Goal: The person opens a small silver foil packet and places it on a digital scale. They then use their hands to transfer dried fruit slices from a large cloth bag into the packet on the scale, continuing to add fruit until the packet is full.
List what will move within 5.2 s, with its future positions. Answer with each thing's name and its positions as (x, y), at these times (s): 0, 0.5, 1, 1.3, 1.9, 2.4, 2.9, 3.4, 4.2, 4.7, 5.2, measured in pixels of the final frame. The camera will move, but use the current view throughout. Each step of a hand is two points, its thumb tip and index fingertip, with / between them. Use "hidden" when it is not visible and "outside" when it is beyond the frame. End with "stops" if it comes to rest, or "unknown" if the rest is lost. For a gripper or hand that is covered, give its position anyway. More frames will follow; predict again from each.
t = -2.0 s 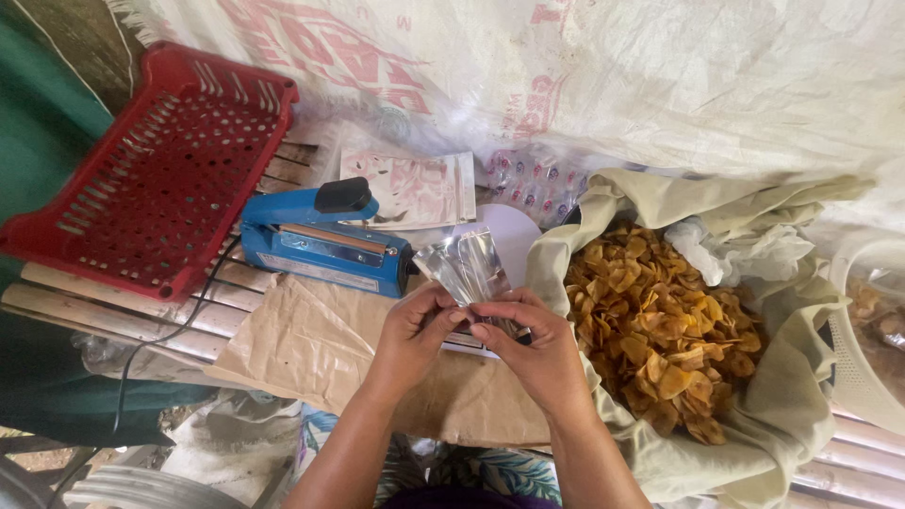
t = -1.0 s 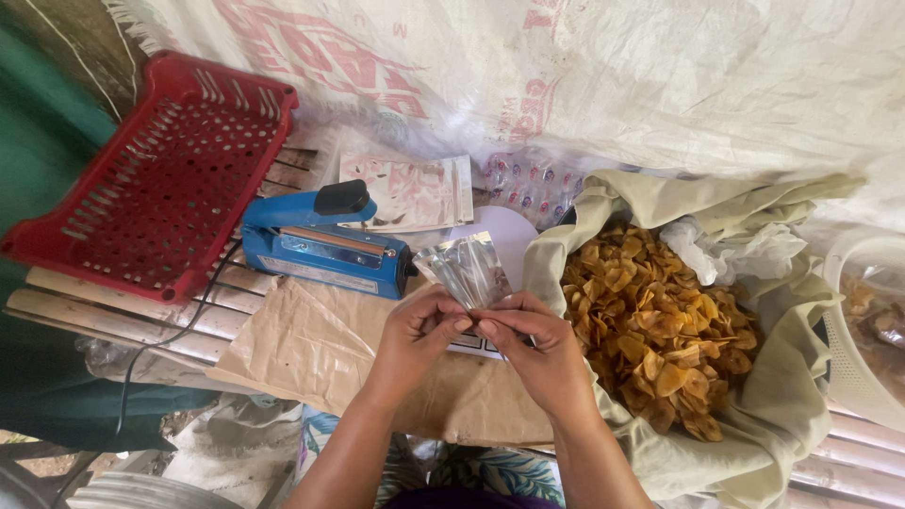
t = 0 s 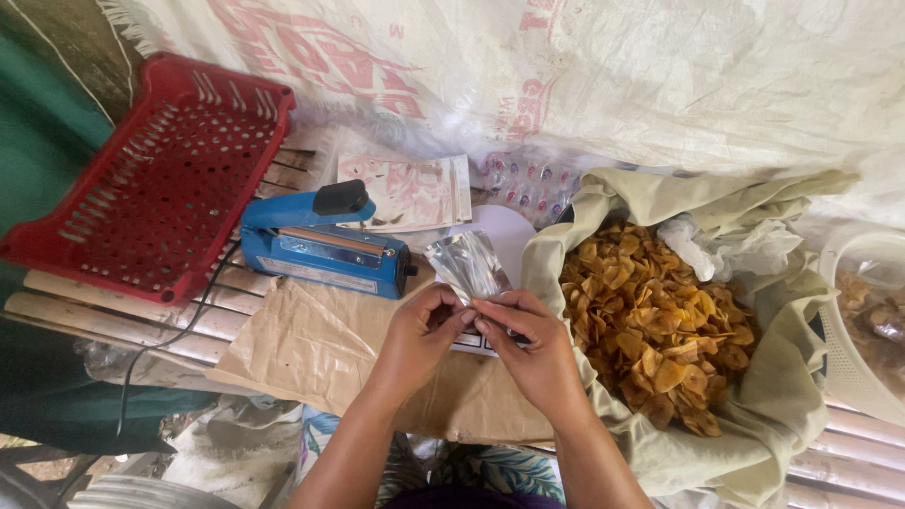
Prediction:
small silver foil packet: (471, 273) (465, 273) (465, 288) (466, 288) (465, 288) (475, 276) (495, 272) (475, 263) (500, 236) (495, 250) (498, 255)
left hand: (468, 313)/(467, 310) (457, 305)/(458, 301) (457, 312)/(448, 307) (467, 319)/(453, 311) (470, 323)/(456, 313) (457, 301)/(463, 294) (427, 291)/(434, 293) (450, 254)/(441, 267) (485, 278)/(481, 243) (482, 296)/(470, 246) (479, 295)/(473, 252)
right hand: (481, 328)/(474, 304) (483, 323)/(477, 312) (484, 323)/(481, 315) (481, 329)/(482, 321) (486, 329)/(487, 321) (483, 315)/(479, 306) (547, 294)/(557, 261) (509, 306)/(495, 286) (483, 266)/(498, 258) (483, 277)/(482, 268) (486, 282)/(485, 277)

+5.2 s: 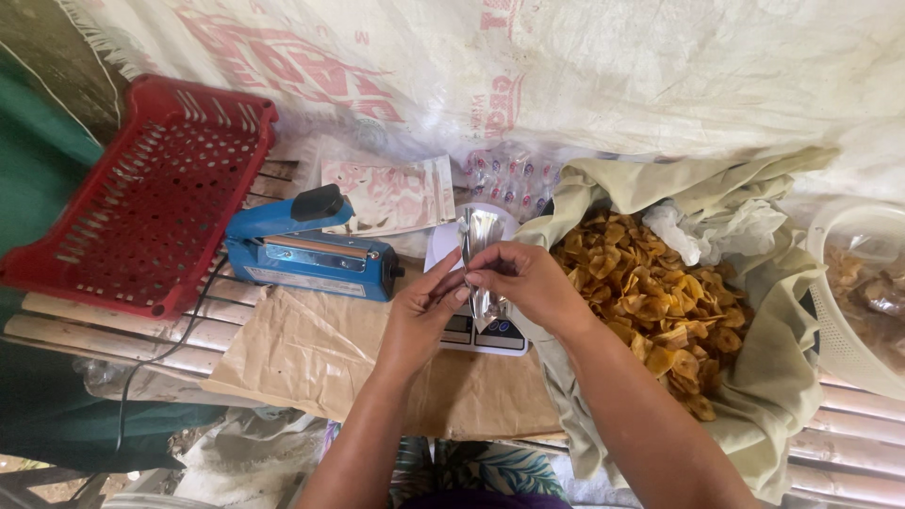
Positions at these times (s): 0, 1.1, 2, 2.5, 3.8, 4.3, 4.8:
small silver foil packet: (482, 252) (488, 263) (489, 259) (489, 257) (465, 238) (454, 242) (445, 247)
left hand: (465, 293)/(458, 250) (469, 299)/(465, 253) (473, 297)/(468, 253) (470, 299)/(467, 256) (449, 276)/(451, 271) (454, 289)/(451, 281) (448, 297)/(447, 293)
right hand: (471, 279)/(470, 274) (478, 278)/(475, 277) (475, 281)/(476, 279) (475, 281)/(476, 277) (468, 288)/(466, 257) (466, 299)/(453, 269) (464, 304)/(446, 279)

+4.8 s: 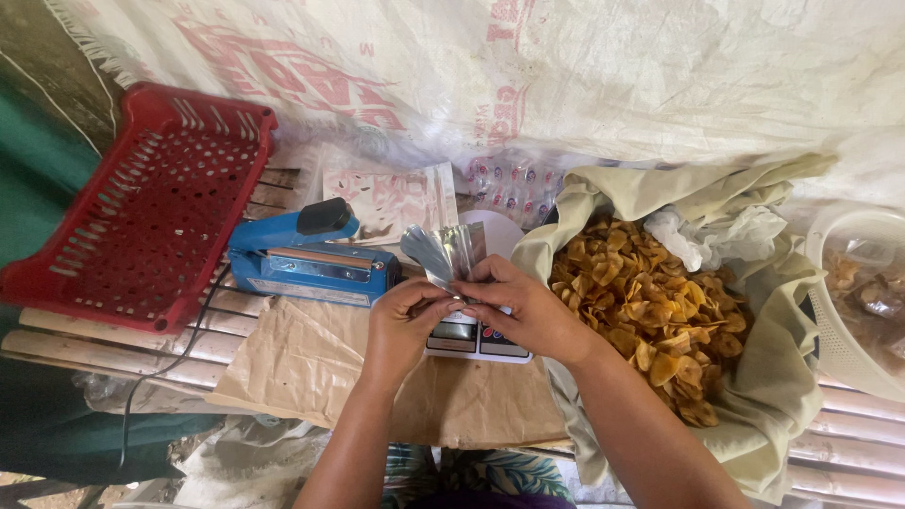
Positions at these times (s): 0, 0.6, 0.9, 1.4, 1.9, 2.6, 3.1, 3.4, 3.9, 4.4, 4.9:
small silver foil packet: (450, 256) (460, 248) (464, 246) (455, 236) (441, 259) (470, 277) (497, 281) (491, 267) (493, 321) (504, 317) (513, 322)
left hand: (453, 306)/(452, 302) (444, 290)/(438, 283) (443, 293)/(453, 278) (403, 267)/(399, 272) (376, 265)/(375, 272) (390, 275)/(394, 279) (413, 276)/(426, 282) (482, 322)/(429, 247) (506, 362)/(510, 274) (504, 359)/(514, 268) (518, 369)/(524, 275)
right hand: (470, 314)/(451, 289) (483, 284)/(472, 264) (475, 286)/(470, 267) (516, 248)/(543, 220) (511, 260)/(517, 260) (548, 278)/(549, 274) (573, 293)/(571, 286) (547, 283)/(541, 271) (530, 351)/(514, 327) (637, 372)/(655, 335) (659, 330)/(644, 316)

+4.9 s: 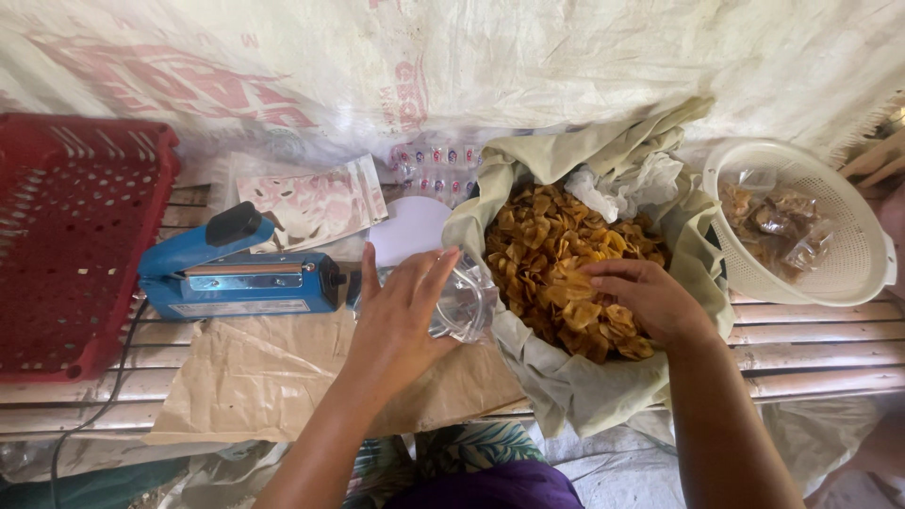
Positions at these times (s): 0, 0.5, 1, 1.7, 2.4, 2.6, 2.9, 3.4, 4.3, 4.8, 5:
small silver foil packet: (450, 297) (459, 291) (438, 269) (436, 275) (454, 285) (466, 282) (474, 283) (440, 258) (485, 284) (448, 261) (447, 260)
dried fruit slice: (573, 284) (507, 274) hidden hidden hidden hidden hidden hidden hidden hidden hidden
dried fruit slice: hidden hidden hidden hidden (561, 277) (563, 274) (485, 267) hidden hidden hidden hidden
left hand: (465, 342)/(450, 248) (468, 330)/(458, 239) (452, 306)/(427, 222) (448, 310)/(421, 226) (461, 323)/(446, 230) (474, 325)/(463, 231) (484, 327)/(466, 229) (458, 297)/(425, 214) (487, 327)/(476, 232) (469, 300)/(429, 216) (463, 297)/(428, 214)
right hand: (592, 281)/(579, 272) (526, 280)/(520, 259) (607, 308)/(614, 291) (597, 252)/(591, 244) (581, 288)/(578, 280) (570, 268)/(564, 254) (516, 251)/(505, 232) (647, 291)/(652, 269) (573, 257)/(562, 239) (518, 293)/(500, 256) (575, 289)/(565, 269)

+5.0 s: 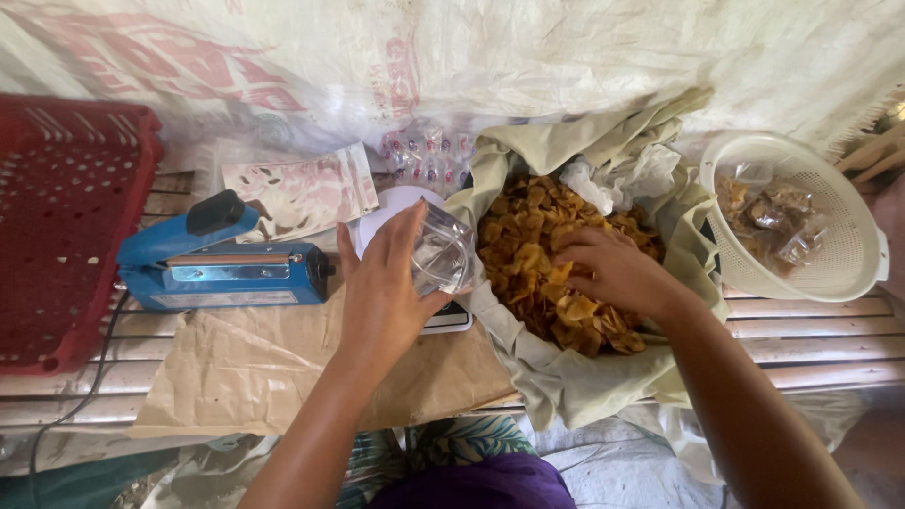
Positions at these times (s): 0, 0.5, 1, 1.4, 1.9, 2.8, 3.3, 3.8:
small silver foil packet: (437, 254) (448, 269) (442, 261) (449, 265) (458, 250) (476, 263) (434, 243) (451, 252)
left hand: (454, 293)/(417, 207) (453, 312)/(431, 218) (450, 303)/(422, 213) (453, 308)/(429, 214) (471, 295)/(441, 201) (477, 310)/(464, 212) (457, 284)/(415, 194) (466, 293)/(432, 200)
right hand: (567, 284)/(557, 264) (536, 280)/(543, 256) (493, 241)/(488, 215) (538, 221)/(522, 209) (495, 217)/(481, 198) (531, 225)/(523, 212) (520, 315)/(502, 289) (576, 236)/(564, 227)

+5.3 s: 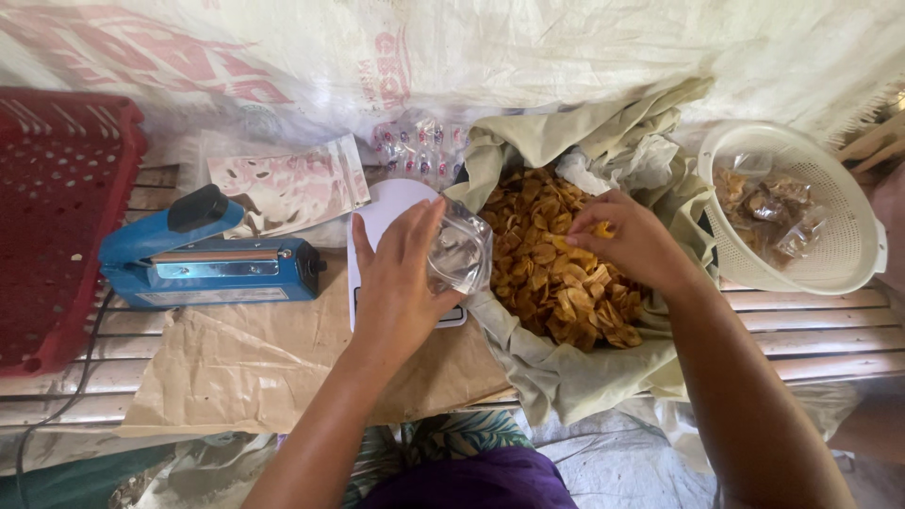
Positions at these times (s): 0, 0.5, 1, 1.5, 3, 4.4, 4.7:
small silver foil packet: (455, 250) (474, 257) (441, 240) (447, 242) (444, 243) (450, 250) (438, 248)
dried fruit slice: (601, 230) (534, 213) hidden hidden hidden hidden hidden
left hand: (466, 290)/(438, 199) (478, 301)/(461, 206) (463, 282)/(419, 192) (462, 282)/(424, 194) (458, 286)/(419, 194) (459, 293)/(427, 203) (447, 295)/(415, 200)
right hand: (572, 240)/(577, 235) (544, 214)/(534, 209) (525, 315)/(511, 295) (531, 267)/(525, 260) (495, 281)/(473, 250) (539, 260)/(556, 226) (566, 287)/(572, 258)

